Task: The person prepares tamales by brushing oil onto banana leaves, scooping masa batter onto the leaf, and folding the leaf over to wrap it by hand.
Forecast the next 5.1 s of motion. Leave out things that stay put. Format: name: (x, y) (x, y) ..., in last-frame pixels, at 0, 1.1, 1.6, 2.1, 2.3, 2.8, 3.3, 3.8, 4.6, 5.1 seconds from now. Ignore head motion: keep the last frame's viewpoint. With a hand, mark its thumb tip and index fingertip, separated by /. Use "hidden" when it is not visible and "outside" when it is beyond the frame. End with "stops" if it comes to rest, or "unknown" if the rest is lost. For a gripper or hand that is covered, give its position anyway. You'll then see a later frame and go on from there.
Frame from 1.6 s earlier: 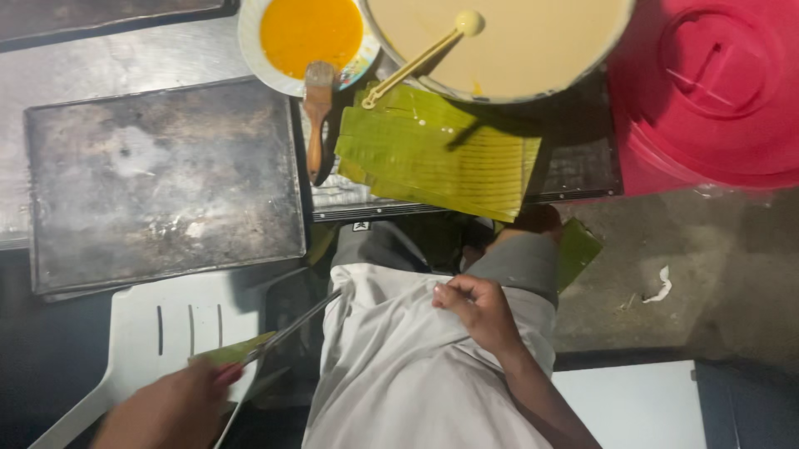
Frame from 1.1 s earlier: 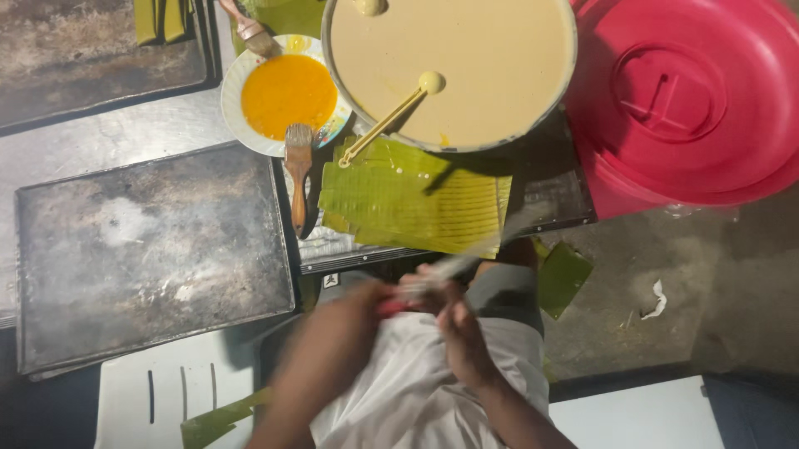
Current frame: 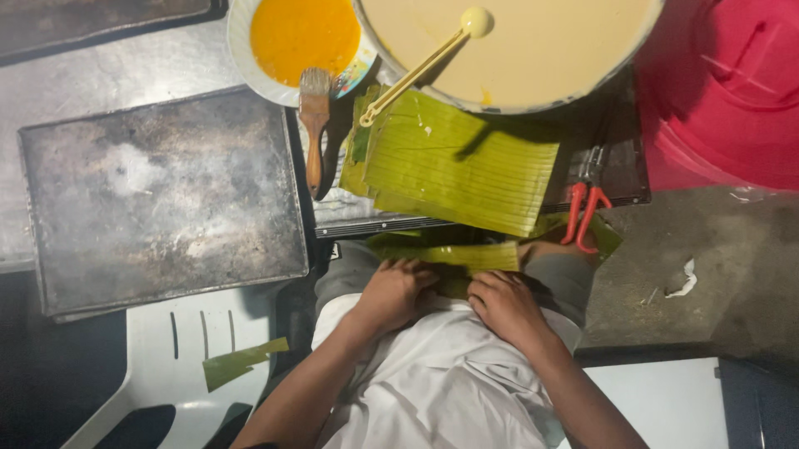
wooden-handled brush: (315, 122) (449, 207) (427, 210) (323, 127) (316, 141) stops
yellow plastic scoop: (422, 69) (422, 69) (422, 69) (422, 69) (440, 62) (371, 64) (413, 194) (436, 101) stops
yellow-green banana leaf: (459, 165) (459, 165) (459, 165) (459, 165) (459, 165) (459, 165) (459, 165) (456, 180) (453, 176) (456, 183)
left hand: (431, 293)/(438, 271) (429, 250)/(426, 208) (405, 249)/(410, 216) (337, 127)/(331, 110) (402, 106)/(403, 77) (344, 71)/(335, 77) (389, 211)/(385, 208) (413, 222)/(413, 193) (408, 171)/(408, 135) (393, 186)/(392, 183)
right hand: (465, 297)/(469, 288) (488, 230)/(497, 219) (495, 230)/(503, 226) (497, 228)/(505, 226) (498, 227)/(505, 226) (498, 226)/(507, 224) (497, 230)/(504, 221) (505, 239)/(508, 232) (514, 195)/(511, 162) (519, 200)/(516, 191)

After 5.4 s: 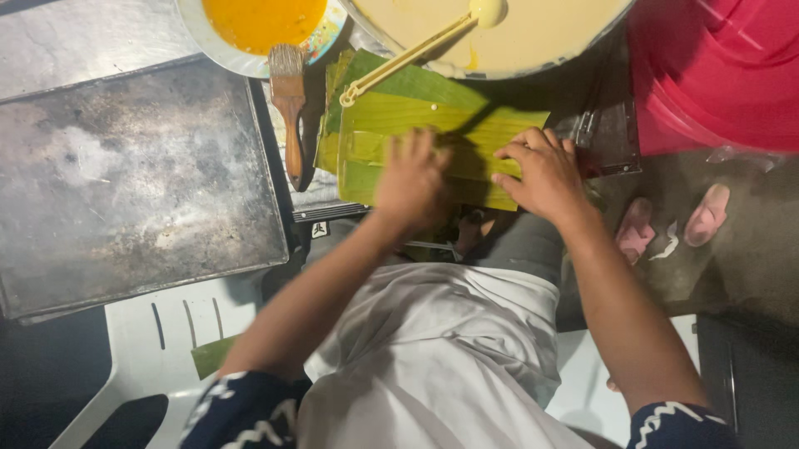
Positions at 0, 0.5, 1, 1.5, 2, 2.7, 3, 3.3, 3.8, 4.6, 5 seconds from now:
yellow-green banana leaf: (456, 156) (427, 153) (426, 153) (439, 158) (437, 155) (259, 188) (188, 195) (165, 185) (248, 175) stops
yellow-green banana leaf: (431, 121) (431, 121) (431, 121) (431, 121) (431, 121) (431, 121) (431, 121) (431, 121) (442, 177) (446, 153) (431, 201)
left hand: (445, 199)/(442, 148) (507, 217)/(491, 149) (504, 216)/(491, 149) (412, 161)/(394, 130) (408, 124)/(391, 102) (288, 217)/(281, 200) (272, 222)/(255, 203) (287, 211)/(268, 190) (354, 197)/(339, 169) (343, 179)/(335, 139) (313, 135)/(287, 103)
right hand: (499, 179)/(506, 158) (500, 190)/(502, 159) (503, 177)/(508, 156) (487, 180)/(483, 167) (484, 185)/(480, 167) (324, 147)/(317, 113) (258, 138)/(249, 130) (409, 217)/(408, 166) (476, 221)/(476, 211) (459, 260)/(464, 248) (470, 243)/(470, 235)

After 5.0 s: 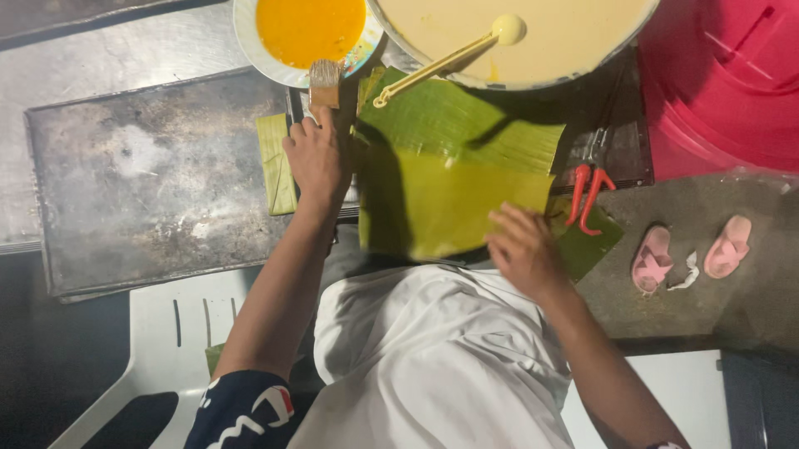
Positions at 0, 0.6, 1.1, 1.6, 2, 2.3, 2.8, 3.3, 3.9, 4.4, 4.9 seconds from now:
wooden-handled brush: (323, 110) (312, 105) (316, 106) (358, 123) (416, 163) (428, 198) (334, 107) (329, 115) stops
yellow plastic scoop: (446, 62) (446, 62) (446, 62) (446, 62) (446, 62) (446, 62) (446, 62) outside (419, 175) (439, 58) (439, 58)
yellow-green banana leaf: hidden (466, 142) (466, 142) (466, 142) (466, 142) (466, 142) (466, 142) (466, 142) (466, 142) (462, 148) (460, 160)
dark green banana leaf: (464, 127) (452, 169) hidden hidden hidden hidden hidden hidden hidden hidden hidden
left hand: (343, 141)/(321, 110) (317, 140)/(307, 117) (324, 134)/(312, 111) (374, 152)/(363, 127) (436, 198)/(421, 171) (417, 224)/(413, 207) (346, 99)/(342, 82) (349, 22)/(353, 14) (399, 188)/(397, 180) (439, 185)/(436, 147) (401, 148)/(408, 127)
right hand: (488, 248)/(489, 240) (490, 225)/(490, 218) (492, 211)/(499, 191) (501, 209)/(504, 202) (498, 199)/(503, 195) (498, 201)/(506, 199) (497, 202)/(507, 200) (501, 199)/(511, 198) (500, 201)/(506, 194) (507, 215)/(508, 208) (522, 172)/(524, 139)

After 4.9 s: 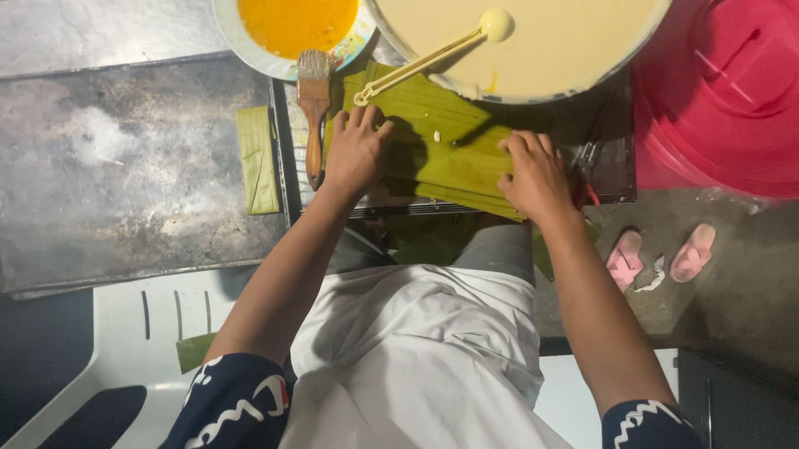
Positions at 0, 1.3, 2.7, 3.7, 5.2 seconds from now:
wooden-handled brush: (313, 107) (313, 107) (313, 107) (313, 107) (288, 84)
yellow-green banana leaf: (443, 162) (441, 169) (210, 176) (226, 158) (226, 158)
yellow-green banana leaf: (443, 118) (443, 118) (443, 118) (437, 185) hidden
left hand: (383, 147)/(392, 125) (402, 153)/(398, 137) (230, 217)/(225, 208) (325, 174)/(308, 146) (297, 111)/(284, 88)
right hand: (504, 176)/(507, 143) (488, 190)/(484, 179) (235, 136)/(224, 118) (462, 258)/(462, 239) (468, 215)/(479, 184)

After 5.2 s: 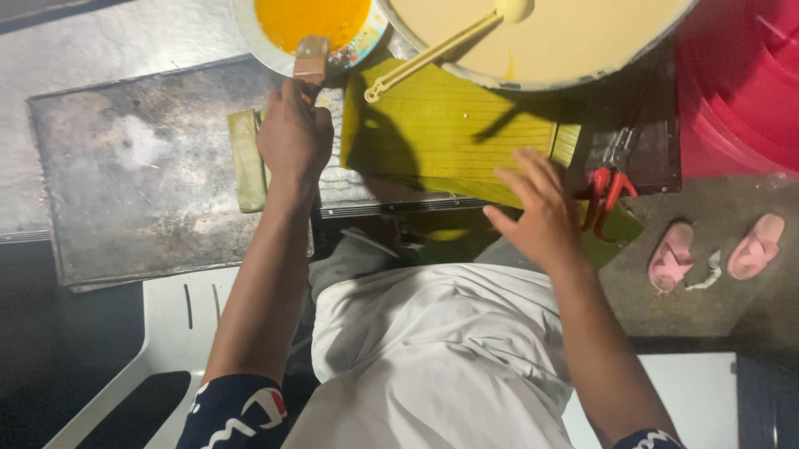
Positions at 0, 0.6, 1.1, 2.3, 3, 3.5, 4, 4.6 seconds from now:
wooden-handled brush: (306, 85) (390, 142) (459, 136) (324, 113) stops
yellow plastic scoop: (443, 47) (443, 47) (443, 47) outside (406, 180) (427, 61) stops
yellow-green banana leaf: (449, 135) (449, 135) (449, 135) (449, 135) (449, 135) (458, 153) (461, 164) (472, 172)
left hand: (316, 111)/(303, 89) (401, 174)/(391, 148) (453, 181)/(451, 147) (347, 24)/(354, 11) (379, 193)/(375, 186) (430, 192)/(423, 153) (388, 145)/(396, 125) (441, 198)/(434, 170)
right hand: (492, 214)/(503, 182) (513, 209)/(521, 198) (514, 207)/(520, 204) (516, 208)/(519, 202) (518, 210)/(520, 203) (523, 222)/(526, 215) (537, 182)/(537, 163) (524, 202)/(527, 183)

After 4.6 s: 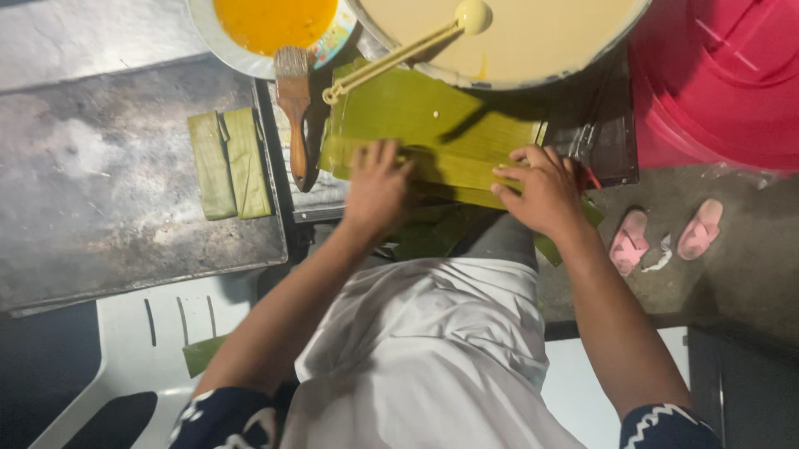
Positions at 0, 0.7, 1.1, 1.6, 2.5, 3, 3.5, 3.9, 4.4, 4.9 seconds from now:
wooden-handled brush: (295, 106) (295, 106) (295, 106) (295, 106) (295, 106) (295, 106) (284, 98) (278, 89) (407, 137) (274, 107)
yellow-green banana leaf: (447, 166) (435, 172) (434, 170) (446, 176) (255, 171) (184, 167) (176, 170) stops
left hand: (417, 193)/(409, 166) (424, 186)/(403, 147) (390, 149)/(387, 140) (416, 190)/(421, 163) (259, 179)/(250, 156) (180, 151)/(165, 139) (308, 138)/(277, 98) (301, 122)/(290, 93) (405, 167)/(402, 139) (287, 143)/(282, 125)
right hand: (497, 195)/(499, 176) (479, 199)/(477, 179) (477, 199)/(474, 180) (478, 201)/(474, 183) (457, 204)/(463, 163) (474, 199)/(476, 188) (478, 200)/(483, 193) (479, 201)/(484, 195) (472, 198)/(480, 195) (471, 198)/(481, 195)

